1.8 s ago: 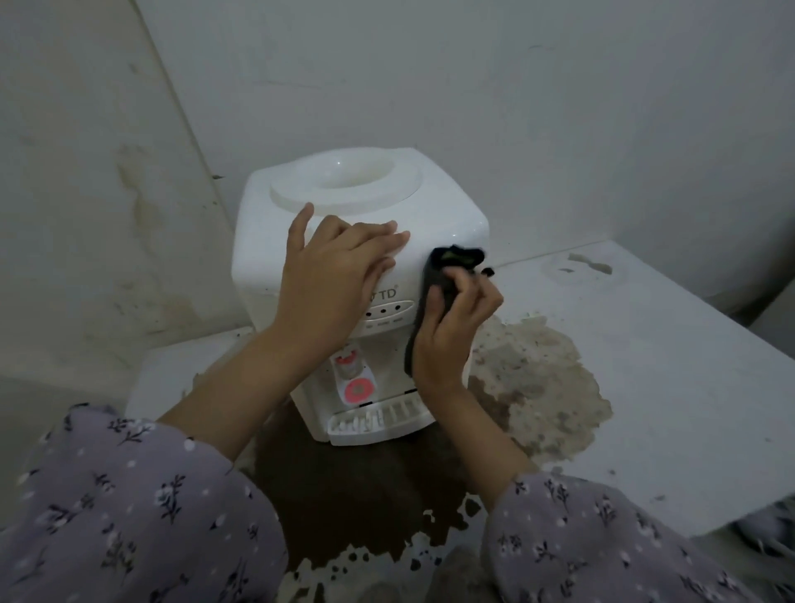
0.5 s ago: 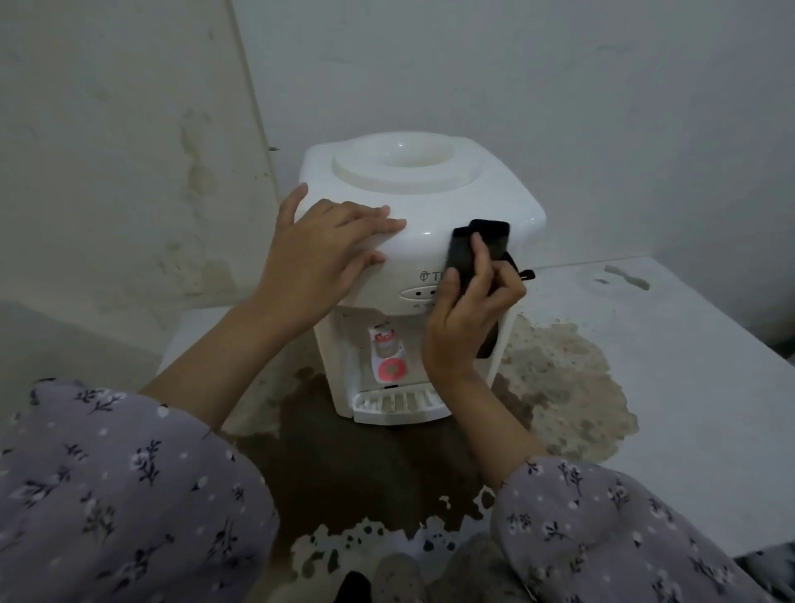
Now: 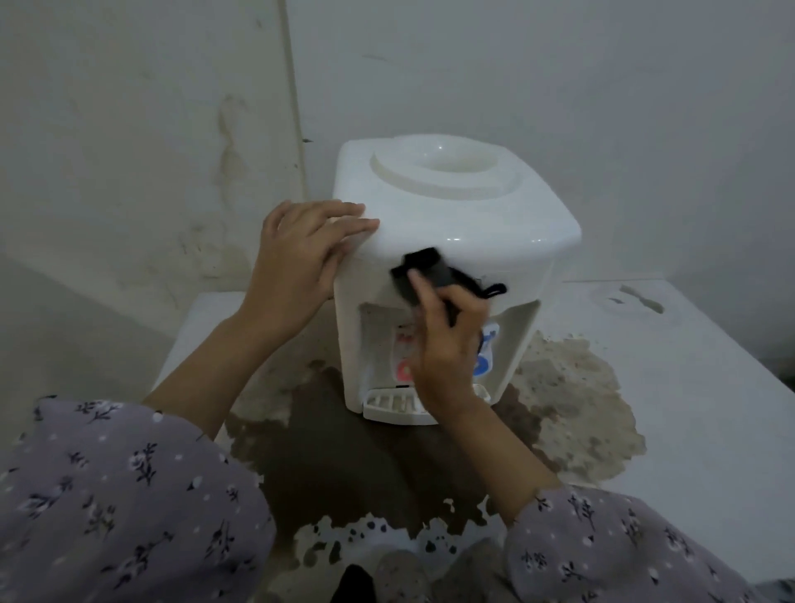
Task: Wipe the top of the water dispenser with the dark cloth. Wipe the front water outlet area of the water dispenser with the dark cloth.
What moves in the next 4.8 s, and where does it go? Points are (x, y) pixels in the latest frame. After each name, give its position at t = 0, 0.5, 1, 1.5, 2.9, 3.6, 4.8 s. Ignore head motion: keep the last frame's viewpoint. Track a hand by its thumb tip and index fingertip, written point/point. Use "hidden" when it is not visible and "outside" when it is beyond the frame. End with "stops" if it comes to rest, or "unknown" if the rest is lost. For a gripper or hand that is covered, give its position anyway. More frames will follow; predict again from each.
dark gray and green cloth: (435, 281) (408, 326) (361, 295) (356, 267) (354, 330) (358, 355) (374, 403)
left hand: (350, 237)/(370, 217) (322, 248)/(348, 214) (310, 272)/(324, 246) (306, 267)/(319, 244) (338, 345)/(323, 308) (339, 376)/(327, 352) (340, 432)/(334, 397)
right hand: (424, 302)/(425, 267) (395, 331)/(373, 321) (355, 287)/(340, 257) (352, 245)/(337, 223) (359, 339)/(338, 313) (356, 371)/(339, 350) (359, 427)/(338, 403)

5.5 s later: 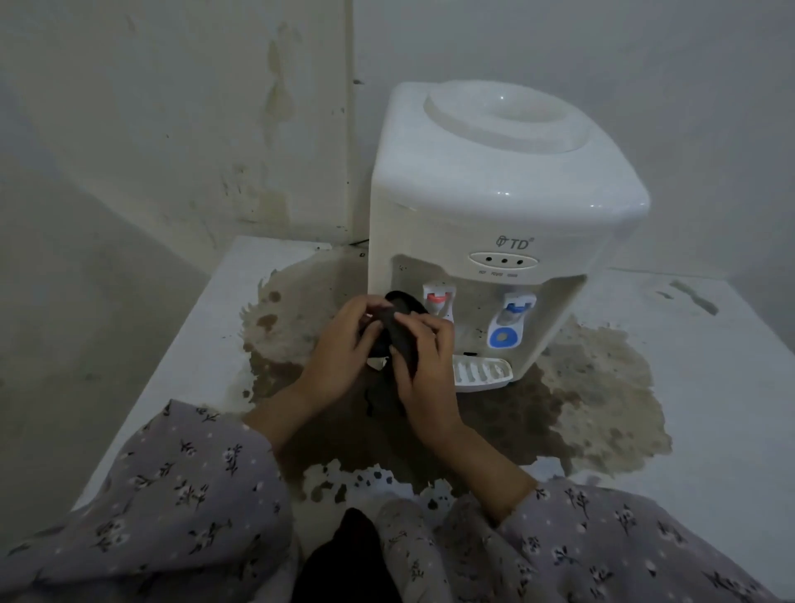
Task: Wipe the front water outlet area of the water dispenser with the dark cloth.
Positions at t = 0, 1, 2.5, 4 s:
dark gray and green cloth: (393, 331) (410, 285) (603, 262) (557, 322)
left hand: (377, 319)/(391, 305) (382, 243)/(380, 228) (529, 211)/(534, 187) (512, 289)/(527, 255)
right hand: (395, 346)/(399, 312) (395, 296)/(414, 273) (607, 262)/(642, 244) (568, 319)/(573, 305)

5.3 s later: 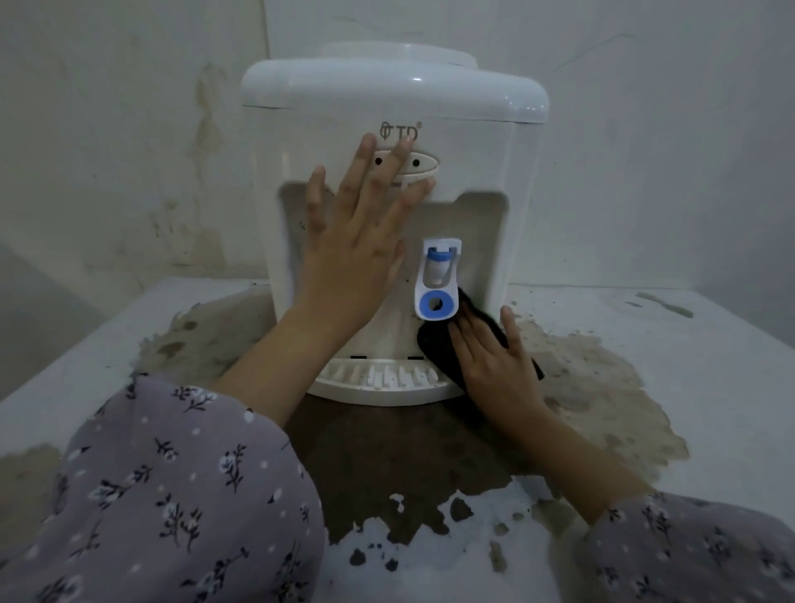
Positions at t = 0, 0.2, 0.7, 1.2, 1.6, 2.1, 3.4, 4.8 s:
dark gray and green cloth: (457, 336) (462, 350) (458, 357) (488, 272) (446, 270) (443, 262) (369, 245) (315, 229)
left hand: (388, 232)/(419, 167) (385, 249)/(413, 187) (384, 274)/(408, 226) (403, 262)/(410, 219) (379, 259)/(385, 217) (322, 245)/(309, 202) (290, 271)/(274, 219) (269, 209)/(280, 174)
right hand: (482, 352)/(467, 315) (486, 349)/(470, 316) (482, 358)/(470, 330) (519, 234)/(529, 212) (450, 239)/(460, 220) (383, 233)/(373, 229) (296, 243)/(271, 224) (308, 265)/(327, 220)

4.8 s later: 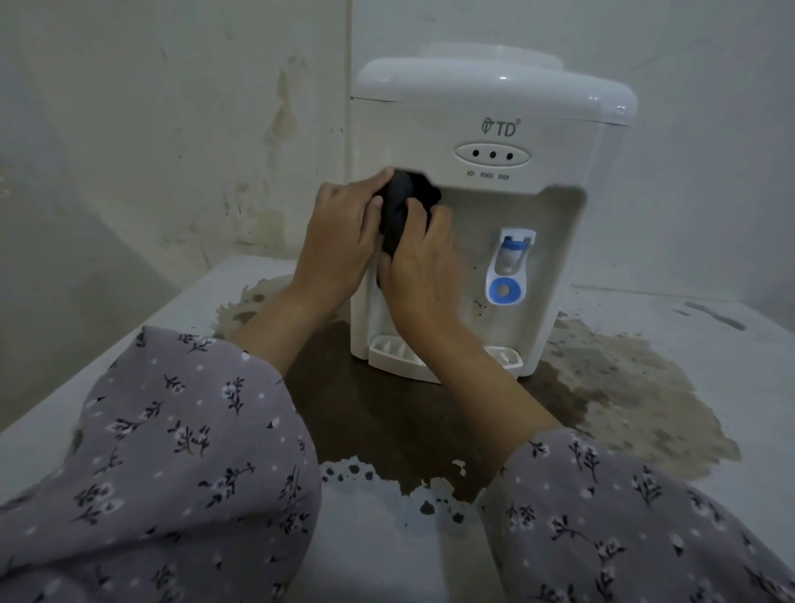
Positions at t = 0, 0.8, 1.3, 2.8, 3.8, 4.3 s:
dark gray and green cloth: (402, 214) (422, 220) (423, 243) (465, 291) (411, 235) (400, 288)
left hand: (372, 192)/(382, 162) (339, 233)/(371, 206) (337, 292)/(357, 264) (443, 266)/(449, 252) (362, 225)/(372, 201) (349, 275)/(354, 268)
right hand: (392, 246)/(415, 207) (385, 229)/(392, 197) (376, 267)/(383, 254) (489, 270)/(496, 258) (345, 197)/(392, 180) (345, 229)/(384, 239)

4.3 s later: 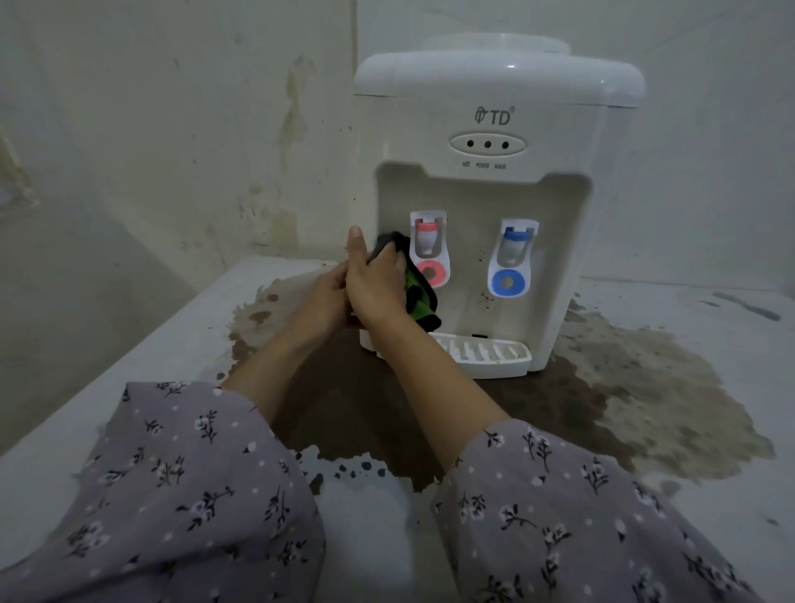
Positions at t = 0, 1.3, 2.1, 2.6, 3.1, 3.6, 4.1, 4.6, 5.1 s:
dark gray and green cloth: (410, 283) (395, 318) (397, 388) (427, 370) (417, 390) (417, 372) (420, 390) (412, 360) (425, 396)
left hand: (358, 272)/(364, 265) (382, 271)/(359, 280) (383, 320)/(360, 316) (347, 276)/(344, 231) (345, 270)/(349, 230) (336, 273)/(349, 241) (330, 285)/(348, 248) (338, 293)/(348, 266) (324, 288)/(349, 249)
right hand: (353, 226)/(392, 235) (427, 270)/(417, 265) (437, 318)/(418, 314) (340, 288)/(390, 231) (372, 295)/(390, 253) (340, 266)/(382, 220) (340, 358)/(381, 303) (387, 198)/(437, 203) (373, 326)/(413, 294)

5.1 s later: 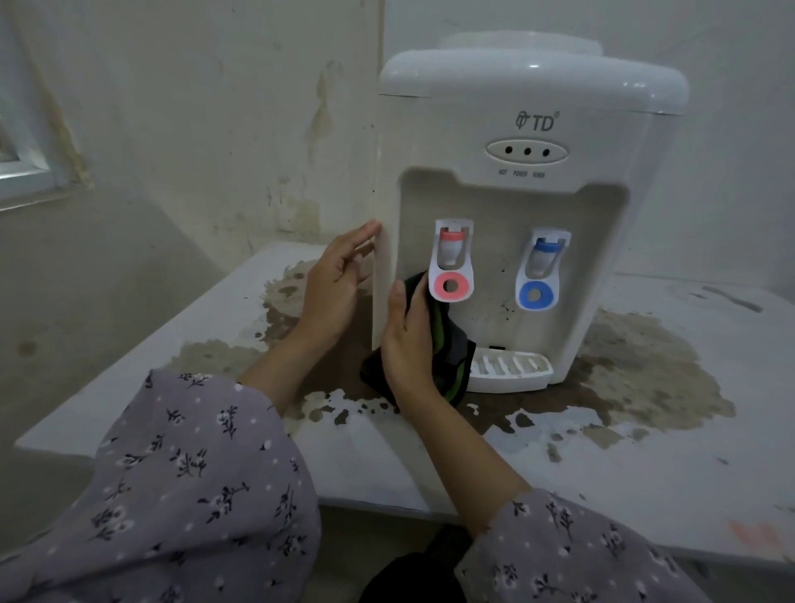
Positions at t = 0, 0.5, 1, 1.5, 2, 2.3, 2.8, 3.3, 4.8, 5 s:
dark gray and green cloth: (435, 342) (442, 352) (457, 323) (465, 318) (464, 339) (449, 354) (448, 356) (437, 349) (469, 332) (458, 331)
left hand: (356, 253)/(377, 221) (431, 236)/(431, 211) (421, 230)/(434, 216) (429, 228)/(438, 209) (425, 229)/(436, 209) (428, 262)/(427, 231) (425, 271)/(425, 244) (419, 277)/(423, 262) (444, 282)/(437, 263) (434, 282)/(430, 261)
right hand: (396, 280)/(427, 262) (470, 326)/(490, 279) (453, 251)/(448, 212) (472, 222)/(464, 198) (488, 268)/(501, 237) (447, 311)/(447, 292) (442, 282)/(448, 268) (420, 282)/(429, 257) (504, 236)/(496, 229) (478, 242)/(470, 237)

